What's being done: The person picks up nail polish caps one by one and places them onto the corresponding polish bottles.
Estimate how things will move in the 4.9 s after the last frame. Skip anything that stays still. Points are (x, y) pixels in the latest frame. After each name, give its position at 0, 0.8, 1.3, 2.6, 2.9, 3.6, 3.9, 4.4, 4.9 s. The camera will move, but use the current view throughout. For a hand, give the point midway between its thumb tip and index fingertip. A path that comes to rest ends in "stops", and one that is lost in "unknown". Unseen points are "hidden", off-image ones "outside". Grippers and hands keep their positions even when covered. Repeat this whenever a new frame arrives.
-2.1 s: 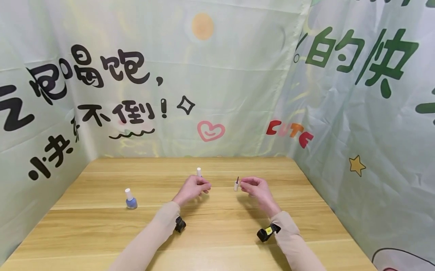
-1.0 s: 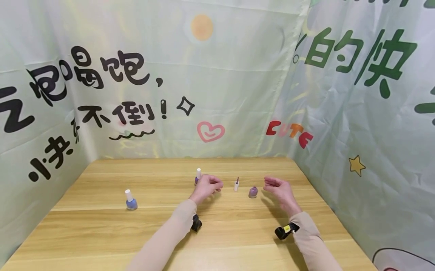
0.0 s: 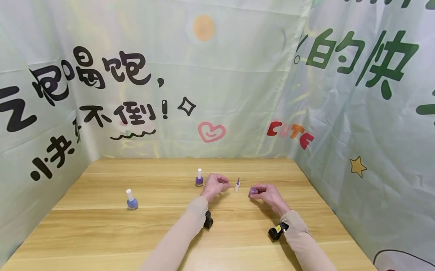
light purple nail polish bottle: (254, 193) (252, 191) (251, 192) (232, 189) (228, 189) (220, 189) (218, 188) (215, 187) (213, 186)
white nail polish brush cap: (237, 187) (237, 186) (237, 186) (221, 185) (216, 186) (206, 186) (202, 183) (195, 178) (191, 172)
left hand: (233, 184) (242, 186) (243, 186) (228, 183) (224, 185) (212, 183) (209, 181) (203, 174) (199, 172)
right hand: (255, 193) (253, 192) (252, 193) (232, 190) (228, 192) (220, 191) (218, 191) (215, 188) (213, 188)

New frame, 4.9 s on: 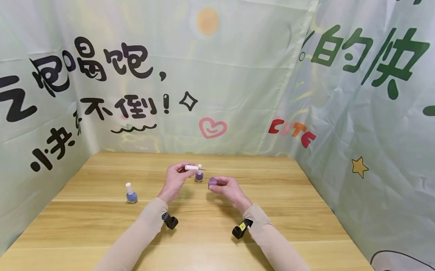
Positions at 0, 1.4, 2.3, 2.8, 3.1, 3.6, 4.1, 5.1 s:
white nail polish brush cap: (192, 168) (199, 165) (201, 167) (201, 167) (202, 168) stops
left hand: (199, 168) (206, 164) (208, 167) (209, 167) (209, 168) (210, 170) stops

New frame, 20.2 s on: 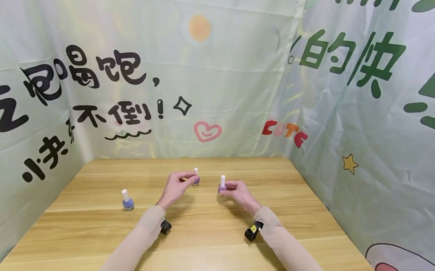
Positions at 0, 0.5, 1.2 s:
light purple nail polish bottle: (222, 190) (232, 191) (241, 192)
white nail polish brush cap: (223, 181) (233, 183) (242, 186)
right hand: (223, 191) (233, 192) (241, 194)

